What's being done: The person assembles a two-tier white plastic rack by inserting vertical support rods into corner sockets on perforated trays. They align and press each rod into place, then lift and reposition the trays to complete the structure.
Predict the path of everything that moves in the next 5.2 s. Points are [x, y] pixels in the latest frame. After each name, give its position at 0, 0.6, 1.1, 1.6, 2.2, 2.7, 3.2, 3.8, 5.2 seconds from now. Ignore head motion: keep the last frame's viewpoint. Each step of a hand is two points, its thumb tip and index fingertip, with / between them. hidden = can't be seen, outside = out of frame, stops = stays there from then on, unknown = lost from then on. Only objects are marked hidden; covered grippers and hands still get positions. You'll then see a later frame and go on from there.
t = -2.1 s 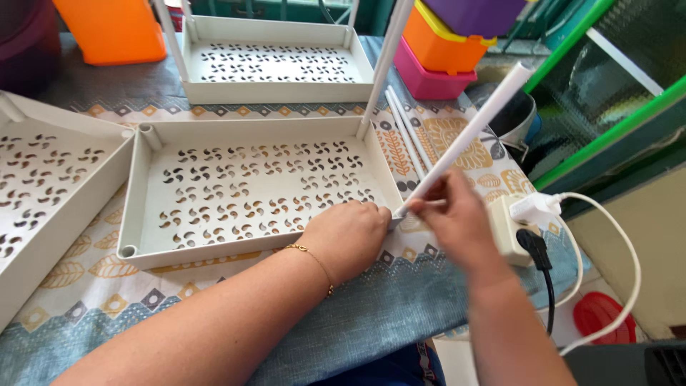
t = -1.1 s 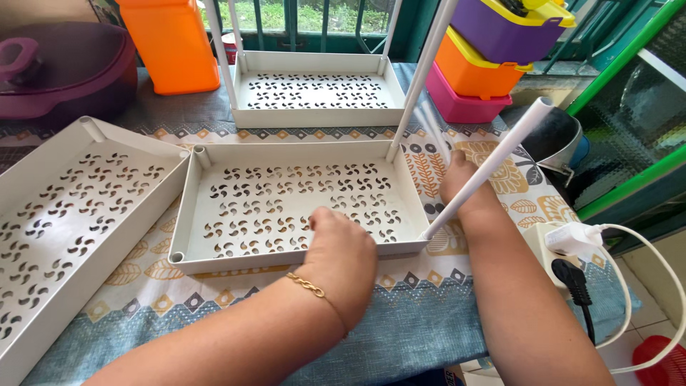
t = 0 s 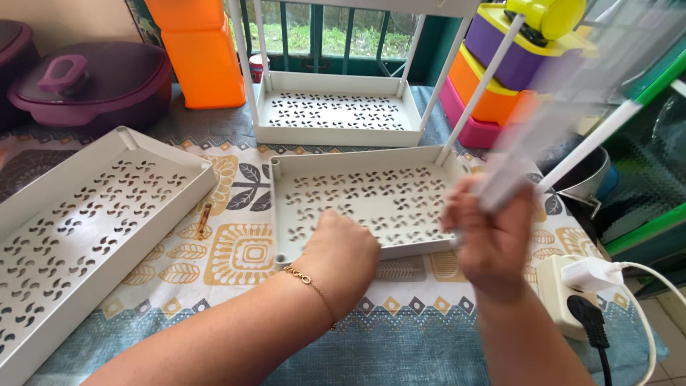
white perforated plastic tray: [370, 204] [411, 214] stops
white support rod: [525, 145] [335, 142] [259, 114] [268, 111] [279, 113] [282, 112] [281, 113] [283, 97] [295, 104]
white support rod: [541, 152] [362, 151] [360, 159] [348, 166] [351, 166] [351, 165] [354, 165] [365, 174] [380, 177]
left hand: [354, 276]/[353, 271] [376, 185]/[376, 157] [283, 118]/[283, 114] [293, 122]/[290, 110] [302, 125]/[299, 129] [301, 126]/[301, 133] [300, 131]/[303, 139] [296, 102]/[310, 106] [291, 104]/[308, 124]
right hand: [470, 198]/[491, 180] [377, 205]/[379, 187] [392, 190]/[394, 182] [387, 196]/[388, 191] [388, 198]/[387, 192] [388, 198]/[388, 194] [389, 199]/[390, 196] [389, 203]/[391, 201] [391, 203]/[394, 201]

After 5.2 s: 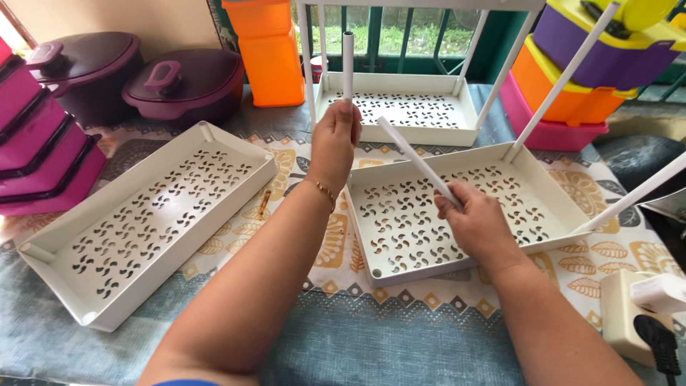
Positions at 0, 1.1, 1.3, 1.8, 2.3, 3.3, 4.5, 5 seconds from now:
white support rod: [423, 167] [424, 171] [424, 173] [424, 175] [422, 169] [422, 169] [417, 193] [384, 211]
left hand: [345, 100]/[359, 118] [350, 107]/[360, 118] [346, 106]/[358, 121] [342, 108]/[352, 113] [338, 105]/[350, 114] [346, 125]/[355, 120] [354, 168]/[352, 157] [352, 171]/[353, 167]
right hand: [437, 197]/[439, 196] [438, 200]/[442, 204] [439, 201]/[442, 204] [438, 203]/[441, 208] [439, 200]/[442, 202] [439, 199]/[441, 206] [438, 211]/[442, 204] [426, 194]/[432, 173]

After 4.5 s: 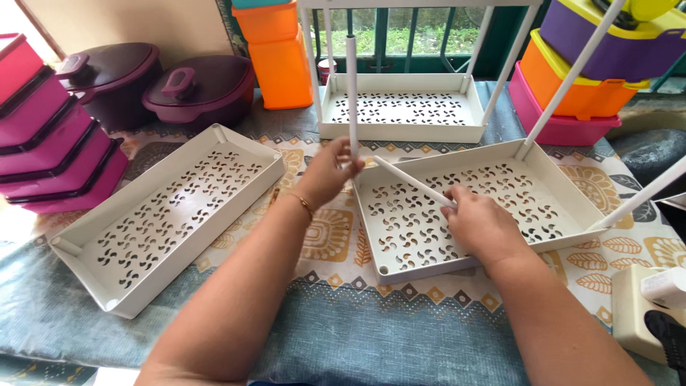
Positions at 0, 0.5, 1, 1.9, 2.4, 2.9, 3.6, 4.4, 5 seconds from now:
white support rod: [423, 189] [386, 205] stops
right hand: [445, 206]/[449, 199] [432, 188]/[438, 168] [358, 91]/[341, 81] [348, 107]/[347, 107] [351, 114]/[342, 110] [340, 121]/[346, 116] [343, 114]/[342, 109] [345, 115]/[334, 103] [341, 120]/[331, 107]

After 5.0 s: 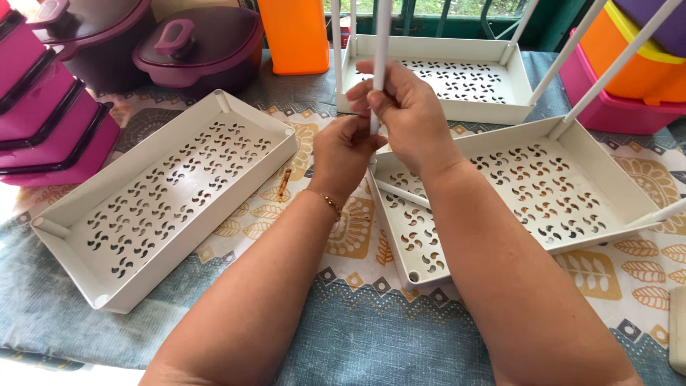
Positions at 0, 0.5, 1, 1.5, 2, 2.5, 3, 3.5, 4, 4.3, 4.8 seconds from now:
white perforated plastic tray: [506, 196] [506, 196] [506, 196] [506, 196] [506, 196] [506, 196] [506, 196] [506, 196] [505, 206] [482, 197] [478, 180]
white support rod: [379, 77] [382, 79] [383, 79] [377, 76] [384, 75] [379, 77] [378, 80] [367, 67] stops
white support rod: [414, 198] [414, 198] [414, 198] [414, 198] [414, 198] [414, 198] [414, 198] [437, 215] [461, 175] [486, 133] [543, 93]
left hand: [381, 140]/[375, 127] [381, 139]/[385, 133] [383, 141]/[388, 131] [374, 138]/[384, 130] [383, 139]/[378, 129] [381, 139]/[380, 123] [373, 136]/[383, 128] [385, 197]/[354, 208] [379, 175]/[370, 193] [379, 165]/[356, 187] [369, 151]/[354, 160]
right hand: [372, 95]/[361, 78] [364, 95]/[372, 91] [378, 90]/[372, 87] [367, 92]/[367, 84] [376, 88]/[371, 88] [378, 85]/[367, 71] [364, 94]/[384, 91] [422, 200]/[427, 188] [436, 181]/[434, 171] [497, 104]/[511, 92] [568, 56]/outside

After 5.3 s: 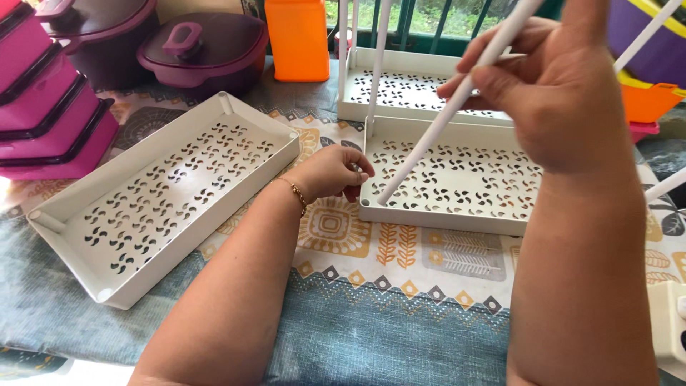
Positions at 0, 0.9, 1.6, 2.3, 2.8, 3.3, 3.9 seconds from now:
white support rod: [459, 99] [408, 107] [381, 115] [388, 126] stops
left hand: [368, 176]/[371, 179] [366, 180]/[372, 181] [369, 180]/[372, 180] [384, 152]/[387, 135] [390, 152]/[398, 147] [388, 168]/[392, 154] [392, 154]/[381, 144]
right hand: [482, 66]/outside [416, 96]/[454, 11] [377, 112]/[379, 43] [426, 132]/[413, 120] [403, 162]/[399, 156] [409, 163]/[398, 158] [410, 166]/[397, 161]

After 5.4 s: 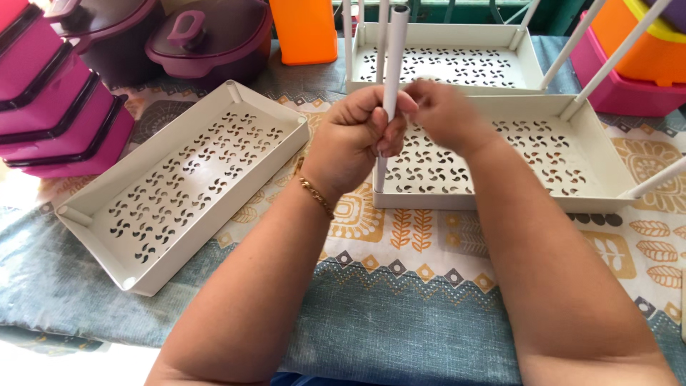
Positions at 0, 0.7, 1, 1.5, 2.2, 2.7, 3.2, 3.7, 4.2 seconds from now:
white perforated plastic tray: [502, 153] [502, 153] [502, 153] [502, 153] [522, 186] [510, 184] [491, 186] [493, 174] [496, 162]
white support rod: [390, 96] [395, 94] [390, 93] [388, 112] [392, 108] [385, 98] [366, 96] [380, 103] [390, 113]
left hand: [389, 106]/[410, 108] [396, 113]/[402, 101] [389, 104]/[404, 107] [373, 111]/[397, 132] [378, 104]/[400, 122] [389, 107]/[402, 114] [366, 96]/[380, 120] [373, 103]/[386, 133] [395, 106]/[403, 129]
right hand: [404, 104]/[395, 95] [400, 39]/[393, 56] [392, 47]/[381, 63] [407, 66]/[387, 75] [411, 43]/[378, 57] [400, 64]/[385, 36] [458, 143]/[467, 131] [441, 220]/[403, 189] [444, 214]/[428, 208]

